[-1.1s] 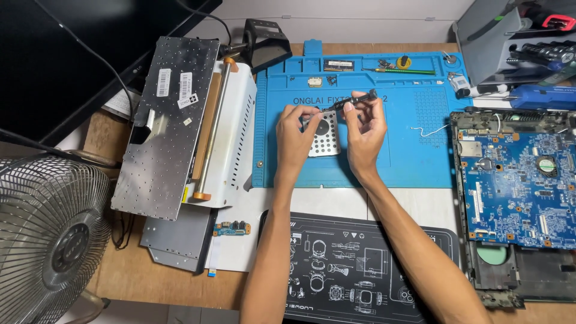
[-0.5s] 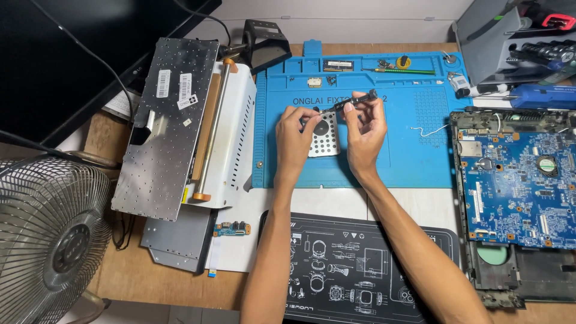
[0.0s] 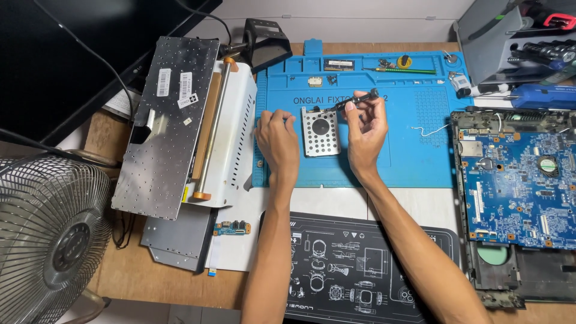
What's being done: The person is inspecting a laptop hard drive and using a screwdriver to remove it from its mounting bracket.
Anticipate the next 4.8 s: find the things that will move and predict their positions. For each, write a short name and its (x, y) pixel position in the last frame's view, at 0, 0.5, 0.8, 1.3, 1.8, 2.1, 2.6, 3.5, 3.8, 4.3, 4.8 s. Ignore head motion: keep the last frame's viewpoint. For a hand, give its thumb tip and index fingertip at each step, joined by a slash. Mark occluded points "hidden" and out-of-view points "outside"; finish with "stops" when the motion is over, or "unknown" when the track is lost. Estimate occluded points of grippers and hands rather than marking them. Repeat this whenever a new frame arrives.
black precision screwdriver: (352, 102) (352, 102) (353, 101) (348, 102) (350, 102) (351, 102) (352, 102) (365, 96) (365, 95) (350, 87) (346, 90)
left hand: (290, 120)/(289, 118) (285, 120)/(284, 120) (280, 112)/(283, 112) (313, 114)/(315, 107) (318, 117)/(323, 107) (318, 118)/(324, 108) (322, 119)/(331, 108) (298, 104)/(294, 97) (289, 109)/(287, 105) (291, 117)/(287, 109) (290, 117)/(288, 110)
right hand: (352, 104)/(357, 95) (351, 103)/(356, 95) (351, 104)/(356, 94) (348, 104)/(352, 95) (349, 104)/(353, 94) (353, 104)/(353, 94) (348, 105)/(351, 97) (362, 100)/(369, 87) (358, 99)/(380, 81) (348, 90)/(370, 68) (346, 98)/(358, 75)

